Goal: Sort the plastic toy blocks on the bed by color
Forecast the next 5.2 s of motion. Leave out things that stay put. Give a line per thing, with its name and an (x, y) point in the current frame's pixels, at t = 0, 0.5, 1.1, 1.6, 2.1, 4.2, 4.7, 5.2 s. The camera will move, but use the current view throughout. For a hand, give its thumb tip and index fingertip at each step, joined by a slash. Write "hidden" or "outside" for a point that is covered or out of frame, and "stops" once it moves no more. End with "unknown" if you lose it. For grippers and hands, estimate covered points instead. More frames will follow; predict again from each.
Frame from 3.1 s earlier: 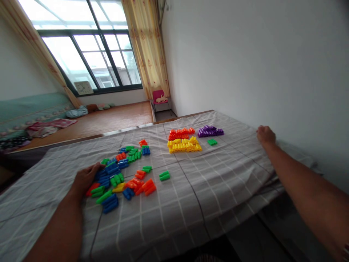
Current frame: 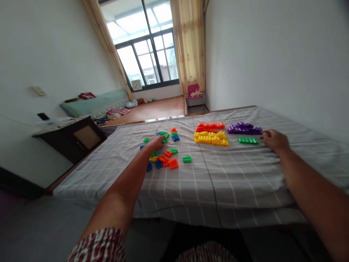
green toy block: (165, 140) (163, 139) (221, 132) (240, 137) (242, 139) hidden hidden hidden
left hand: (163, 146)/(166, 141) (163, 143)/(166, 139) (223, 135)/(226, 129) (244, 141)/(246, 135) (195, 128)/(196, 125) (250, 134)/(252, 129) (173, 134)/(178, 131) (174, 132)/(176, 130)
right hand: (265, 134)/(260, 133) (268, 116)/(264, 123) (267, 120)/(259, 126) (263, 122)/(258, 128) (268, 126)/(262, 130) unknown

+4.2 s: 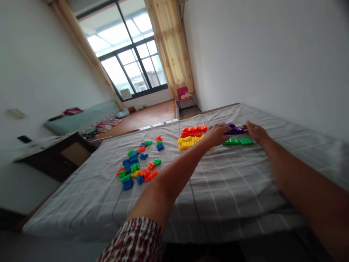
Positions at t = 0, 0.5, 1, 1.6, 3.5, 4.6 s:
green toy block: (159, 143) (159, 143) (159, 142) (230, 131) hidden hidden
green toy block: (148, 143) (148, 143) (148, 143) (148, 143) (151, 144) (177, 130)
left hand: (230, 137)/(232, 130) (158, 144)/(163, 140) (159, 141)/(161, 138) (227, 133)/(228, 129) (148, 147)/(152, 143) (177, 134)/(180, 127)

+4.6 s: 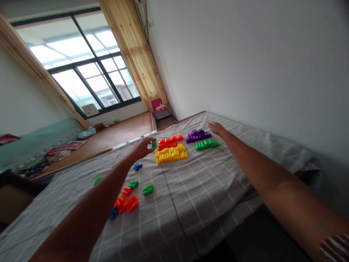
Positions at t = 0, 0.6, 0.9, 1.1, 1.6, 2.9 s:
green toy block: (133, 185) (133, 185) (133, 185) (133, 185) (133, 185) (156, 161)
green toy block: (154, 145) (185, 146) (213, 136) (218, 139) (214, 141) hidden
left hand: (154, 149)/(156, 142) (187, 149)/(188, 142) (215, 141)/(215, 135) (219, 142)/(218, 137) (211, 146)/(212, 141) (159, 166)/(160, 158)

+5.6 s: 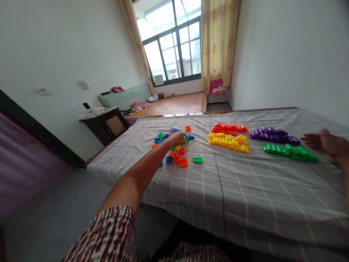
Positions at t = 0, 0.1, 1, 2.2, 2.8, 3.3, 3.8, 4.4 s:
green toy block: (197, 160) (197, 160) (197, 160) (197, 160) (197, 160) (244, 140) (274, 157) (273, 157)
green toy block: (186, 139) (186, 137) (271, 152) (273, 148) hidden hidden hidden hidden
left hand: (187, 144)/(188, 139) (189, 140)/(187, 137) (266, 155)/(273, 150) (231, 139)/(236, 135) (158, 136)/(160, 133) stops
right hand: (323, 129)/(300, 133) (322, 129)/(300, 135) (313, 127)/(300, 136) (313, 129)/(300, 135) (206, 159)/(201, 153) (238, 147)/(239, 141) (270, 159)/(274, 155) (283, 137)/(282, 134)

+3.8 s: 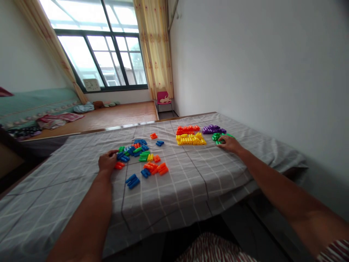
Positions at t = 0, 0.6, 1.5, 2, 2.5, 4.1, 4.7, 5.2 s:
green toy block: (143, 157) (143, 157) (143, 157) (143, 157) (144, 159) (225, 139) hidden hidden
right hand: (217, 145)/(218, 142) (219, 130)/(218, 128) (222, 137)/(220, 135) (190, 141)/(190, 141) (142, 158)/(140, 157) (227, 140)/(227, 141) (169, 146)/(168, 146) (154, 154)/(148, 154)

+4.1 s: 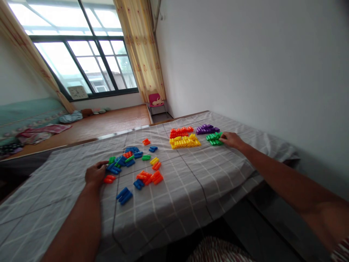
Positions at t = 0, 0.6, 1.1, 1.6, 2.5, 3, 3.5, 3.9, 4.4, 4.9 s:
green toy block: (146, 158) (146, 158) (142, 161) (171, 152) (219, 136) hidden hidden hidden hidden hidden
left hand: (106, 166)/(108, 162) (107, 167)/(111, 163) (108, 167)/(112, 163) (107, 166)/(110, 162) (107, 166)/(111, 163) (108, 167)/(113, 163) (109, 166)/(112, 162) (109, 164)/(111, 162) (109, 167)/(113, 163) (111, 165)/(115, 162)
right hand: (221, 140)/(222, 140) (163, 152)/(162, 152) (148, 161)/(141, 162) unknown

